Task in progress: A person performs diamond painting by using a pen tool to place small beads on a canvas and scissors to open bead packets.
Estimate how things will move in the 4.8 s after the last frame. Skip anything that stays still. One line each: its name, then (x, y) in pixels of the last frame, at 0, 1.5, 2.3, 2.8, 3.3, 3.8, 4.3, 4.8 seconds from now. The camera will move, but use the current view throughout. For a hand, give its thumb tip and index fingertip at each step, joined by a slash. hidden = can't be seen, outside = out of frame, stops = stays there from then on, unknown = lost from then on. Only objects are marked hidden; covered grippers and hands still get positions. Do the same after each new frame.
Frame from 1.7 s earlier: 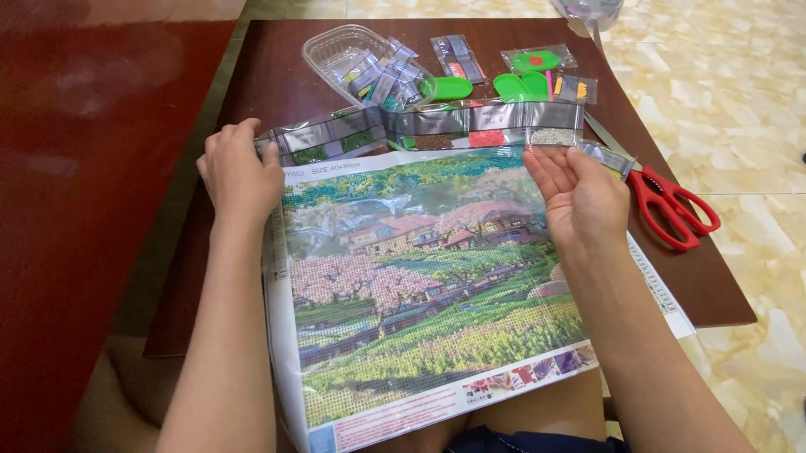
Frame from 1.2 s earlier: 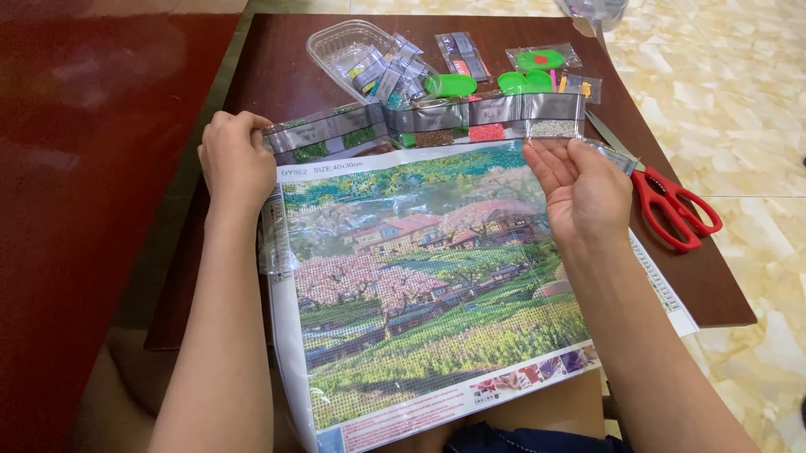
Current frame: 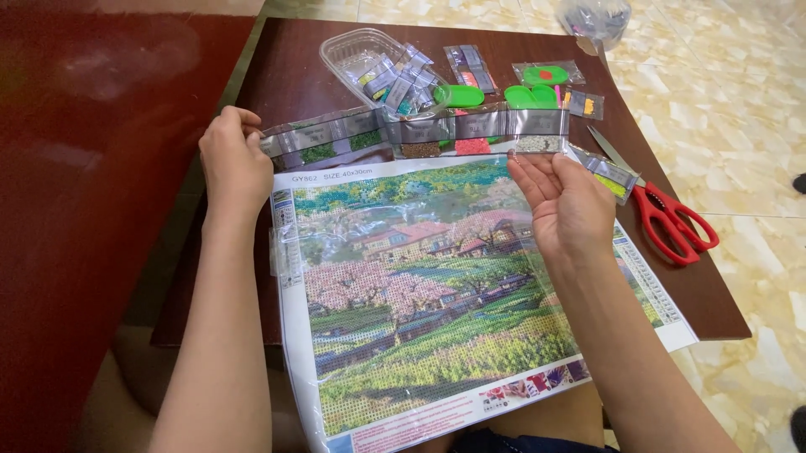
long strip of bead packets: (416, 132) (276, 202) (288, 141) (319, 146) stops
yellow bead packet: (582, 159) (582, 159) (582, 159) (582, 159) (699, 143) (526, 222) (518, 261) (471, 249)
lime green bead packet: (612, 179) (612, 179) (612, 179) (639, 179) (711, 119) (575, 169) (548, 196) (494, 186)
red-handled scissors: (646, 199) (646, 199) (646, 199) (646, 199) (646, 199) (646, 199) (646, 199) (664, 201)
left hand: (250, 139)/(257, 127) (295, 212)/(267, 203) (354, 195)/(330, 148) (418, 232)/(411, 200) (418, 237)/(414, 201) (504, 139)/(559, 186) (521, 213)/(531, 219) (473, 208)/(479, 211)
right hand: (562, 155)/(550, 155) (381, 238)/(356, 222) (429, 248)/(422, 230) (649, 190)/(655, 215) (740, 135)/(750, 137) (594, 159)/(594, 159) (560, 180)/(557, 183) (678, 234)/(693, 223)

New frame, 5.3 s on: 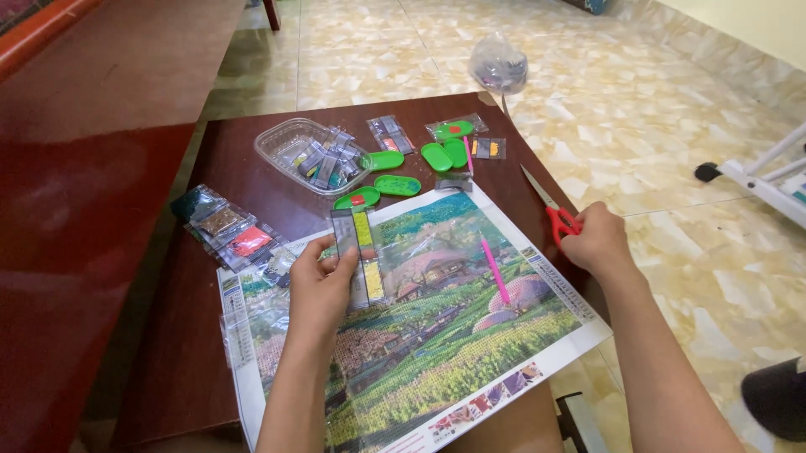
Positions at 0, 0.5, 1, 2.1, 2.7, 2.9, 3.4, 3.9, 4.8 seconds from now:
yellow bead packet: (365, 281) (342, 279) (349, 297) (351, 304) (353, 298) (353, 298) (353, 302) (354, 304) (345, 297)
red-handled scissors: (557, 215) (486, 227) (500, 259) (469, 276) (445, 263) (443, 263) (442, 267) (442, 270) (468, 268)
left hand: (355, 250)/(338, 237) (332, 254)/(337, 231) (369, 280)/(356, 219) (370, 294)/(358, 229) (370, 286)/(357, 222) (370, 288)/(357, 224) (369, 289)/(357, 227) (368, 292)/(357, 229) (362, 285)/(347, 226)
right hand: (571, 244)/(578, 225) (506, 267)/(502, 229) (541, 274)/(525, 276) (522, 278)/(497, 279) (492, 260)/(473, 270) (492, 261)/(473, 270) (487, 270)/(474, 272) (488, 279)/(473, 268) (512, 279)/(494, 269)

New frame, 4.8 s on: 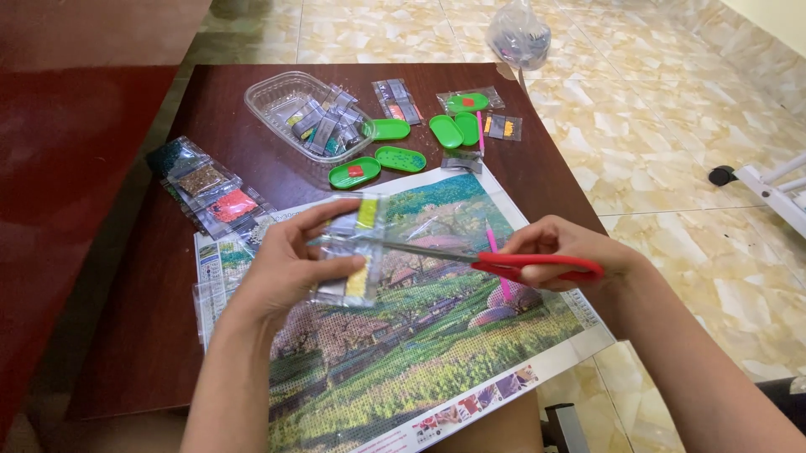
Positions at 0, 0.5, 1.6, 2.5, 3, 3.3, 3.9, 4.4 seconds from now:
yellow bead packet: (346, 278) (256, 189) (368, 237) (439, 290) (420, 283) (418, 279) (422, 263) (411, 292)
lime green bead packet: (358, 214) (197, 156) (205, 167) stops
red-handled scissors: (481, 260) (490, 246) (413, 174) (408, 221) (417, 207) (414, 198) (410, 208) (398, 214)
left hand: (367, 267)/(356, 203) (260, 181)/(168, 129) (340, 236)/(340, 236) (445, 297)/(427, 242) (428, 266)/(427, 249) (428, 263)/(425, 245) (429, 259)/(405, 235) (431, 277)/(423, 274)
right hand: (524, 276)/(505, 264) (530, 266)/(510, 257) (394, 239)/(421, 193) (440, 272)/(427, 220) (442, 262)/(434, 207) (433, 257)/(430, 198) (434, 263)/(424, 211) (424, 269)/(413, 214)

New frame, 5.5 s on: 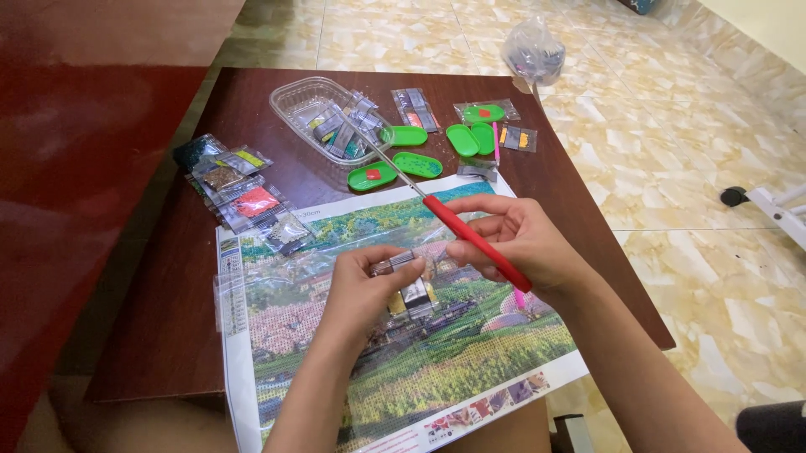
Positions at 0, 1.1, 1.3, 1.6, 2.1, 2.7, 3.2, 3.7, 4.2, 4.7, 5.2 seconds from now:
yellow bead packet: (408, 288) (392, 277) (387, 269) (368, 258) (357, 255) (357, 254) (355, 253) (362, 253) (362, 249) (359, 250) (354, 252)
red-handled scissors: (432, 203) (450, 189) (439, 214) (424, 228) (412, 244) (408, 242) (407, 243) (410, 239) (403, 236) stops
left hand: (422, 265)/(415, 260) (403, 251)/(396, 245) (386, 237)/(389, 236) (358, 220)/(363, 221) (347, 217)/(359, 217) (345, 215)/(358, 217) (344, 213)/(356, 213) (346, 211)/(355, 213) (338, 209)/(355, 217) (332, 215)/(349, 223) (329, 213)/(345, 223)
right hand: (450, 253)/(443, 211) (463, 214)/(446, 215) (444, 256)/(443, 221) (437, 281)/(432, 225) (431, 305)/(422, 242) (428, 301)/(418, 242) (429, 299)/(418, 244) (426, 294)/(419, 234) (418, 290)/(414, 228) (411, 292)/(412, 226) (406, 297)/(408, 230)

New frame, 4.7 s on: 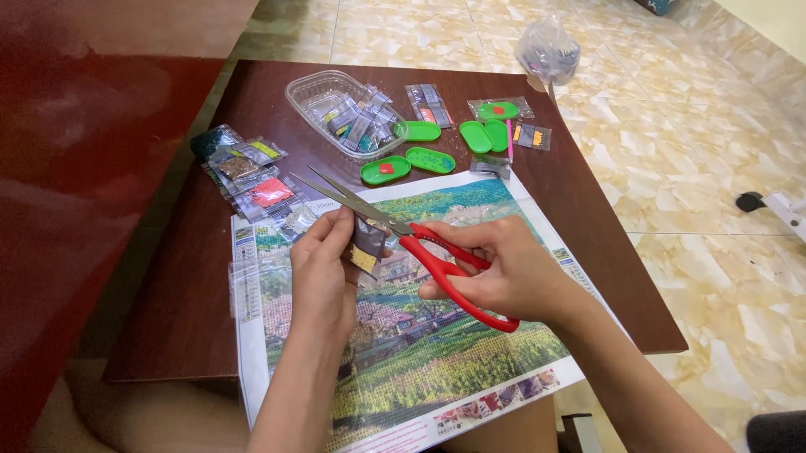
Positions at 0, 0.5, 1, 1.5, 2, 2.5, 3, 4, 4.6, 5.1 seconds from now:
yellow bead packet: (366, 245) (362, 248) (361, 247) (358, 249) (361, 247) (371, 241) (369, 243) (434, 208) (536, 170) (542, 192)
red-handled scissors: (411, 234) (408, 235) (411, 236) (410, 238) (443, 213) (596, 217) (586, 221) (582, 207) stops
green oval tray: (417, 131) (417, 131) (417, 131) (417, 131) (417, 131) (417, 131) (417, 131) (417, 131) (417, 131) (492, 89)
left hand: (341, 210)/(357, 219) (337, 208)/(353, 218) (337, 208)/(353, 217) (334, 210)/(350, 218) (336, 209)/(353, 217) (352, 211)/(364, 207) (350, 213)/(362, 208) (429, 184)/(442, 183) (386, 173)/(386, 162) (409, 155)/(421, 123)
right hand: (420, 289)/(421, 222) (415, 294)/(417, 227) (418, 295)/(420, 228) (418, 293)/(419, 228) (444, 256)/(443, 205) (582, 239)/(616, 239) (597, 256)/(615, 227) (448, 221)/(435, 217) (542, 185)/(525, 170) (551, 203)/(533, 188)

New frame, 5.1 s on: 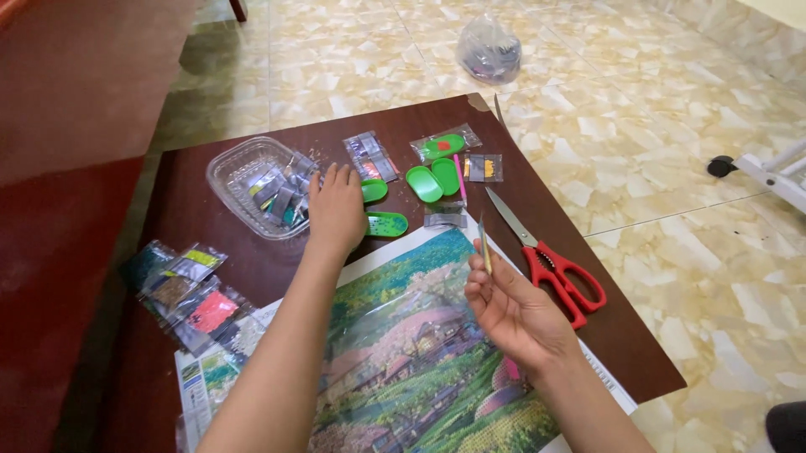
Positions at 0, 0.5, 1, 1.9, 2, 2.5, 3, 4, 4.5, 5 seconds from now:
yellow bead packet: (485, 247) (476, 233) (477, 232) (417, 296) (406, 307) (381, 325) (364, 335) (380, 337) stops
green oval tray: (370, 190) (372, 187) (371, 210) (357, 355) (357, 353) (359, 355) stops
left hand: (347, 212)/(352, 174) (367, 199)/(355, 180) (370, 231)/(355, 206) (362, 368)/(349, 335) (364, 363)/(351, 331) (365, 370)/(352, 336) (361, 371)/(348, 341) (360, 373)/(349, 342) (373, 388)/(337, 329) (313, 380)/(310, 361)
right hand: (496, 261)/(476, 241) (489, 240)/(469, 224) (489, 250)/(475, 234) (432, 310)/(432, 280) (415, 312)/(420, 286) (397, 320)/(380, 294) (382, 334)/(358, 316) (388, 345)/(367, 321) (390, 340)/(380, 318) (389, 339)/(381, 319)

